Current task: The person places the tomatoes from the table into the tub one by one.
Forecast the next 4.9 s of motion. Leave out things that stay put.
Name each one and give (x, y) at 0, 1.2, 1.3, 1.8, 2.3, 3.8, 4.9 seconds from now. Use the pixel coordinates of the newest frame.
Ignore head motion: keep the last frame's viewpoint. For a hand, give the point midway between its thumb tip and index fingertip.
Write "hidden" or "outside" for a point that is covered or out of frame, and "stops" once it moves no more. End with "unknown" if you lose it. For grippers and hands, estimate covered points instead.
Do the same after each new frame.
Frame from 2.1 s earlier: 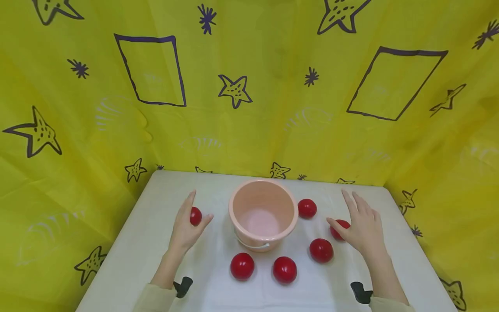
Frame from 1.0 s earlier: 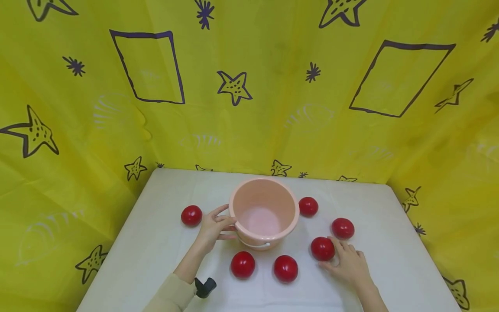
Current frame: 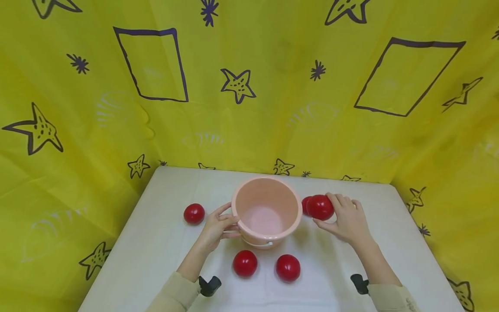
red tomato: (320, 207) (249, 205) (250, 206) (250, 212) stops
red tomato: (346, 228) (346, 228) (346, 228) (346, 228) (346, 228) (345, 228) (323, 192)
right hand: (325, 210) (253, 205) (254, 206) (254, 212) (254, 213) (351, 232) (328, 195)

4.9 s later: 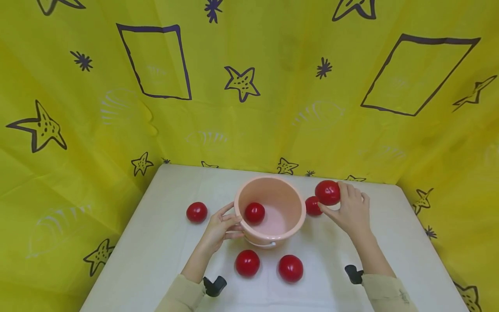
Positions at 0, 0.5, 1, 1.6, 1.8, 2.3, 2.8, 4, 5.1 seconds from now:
red tomato: (327, 192) (274, 198) (257, 218) (257, 227) (258, 228) stops
red tomato: (313, 205) (313, 205) (313, 205) (313, 205) (313, 205) (313, 205) (313, 205) (314, 206) (284, 186)
right hand: (333, 196) (279, 200) (261, 222) (261, 227) (262, 229) (259, 221) (307, 174) (317, 208) (288, 187)

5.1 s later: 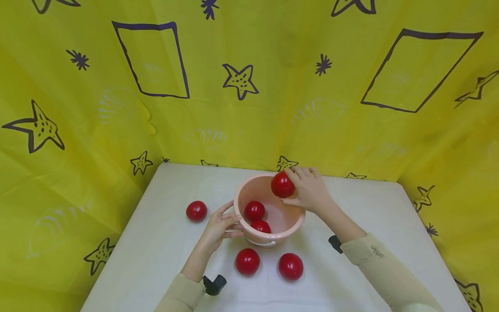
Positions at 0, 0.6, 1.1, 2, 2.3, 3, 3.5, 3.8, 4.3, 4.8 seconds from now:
red tomato: (283, 185) (270, 210) (271, 214) (275, 214) stops
red tomato: (291, 266) (291, 266) (291, 266) (291, 266) (291, 266) (291, 266) (291, 266) (291, 266) (300, 254) (321, 214)
right hand: (287, 186) (275, 211) (277, 215) (269, 205) (290, 189) (307, 242) (294, 267) (294, 268) (304, 256) (325, 217)

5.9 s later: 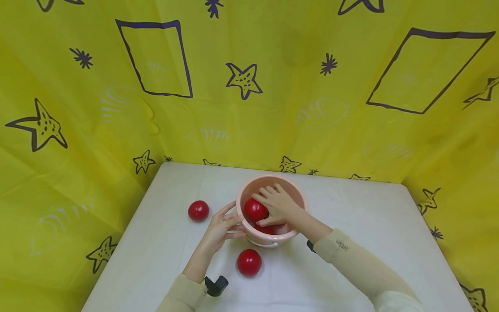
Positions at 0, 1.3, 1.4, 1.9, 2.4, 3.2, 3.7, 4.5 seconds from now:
red tomato: (198, 211) (198, 211) (198, 211) (198, 211) (198, 211) (198, 211) (200, 210) (215, 188)
left hand: (243, 209) (243, 209) (244, 209) (243, 208) (244, 209) (203, 209) (203, 211) (220, 188)
right hand: (259, 211) (285, 177) (301, 174) (310, 203) stops

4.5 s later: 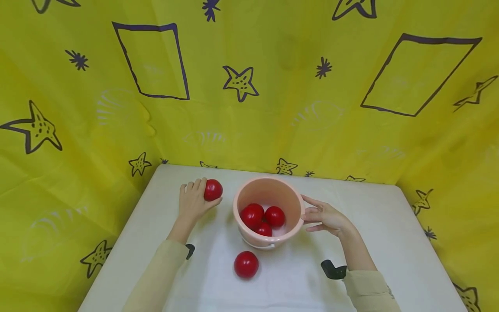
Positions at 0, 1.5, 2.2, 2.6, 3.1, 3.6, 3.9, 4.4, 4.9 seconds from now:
red tomato: (211, 190) (281, 224) stops
left hand: (216, 190) (285, 226) (292, 211) (279, 214) (256, 240) (253, 263) (253, 265) (253, 265) (247, 262)

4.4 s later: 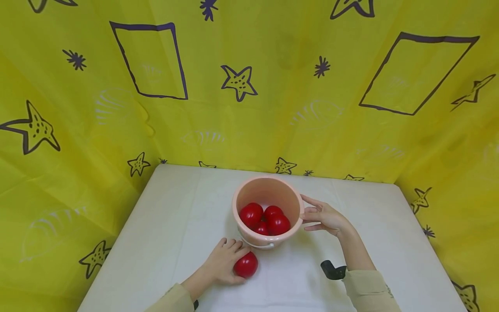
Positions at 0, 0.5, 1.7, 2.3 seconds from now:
red tomato: (246, 264) (238, 260) (268, 198) (271, 201)
left hand: (253, 265) (247, 261) (275, 201) (277, 204)

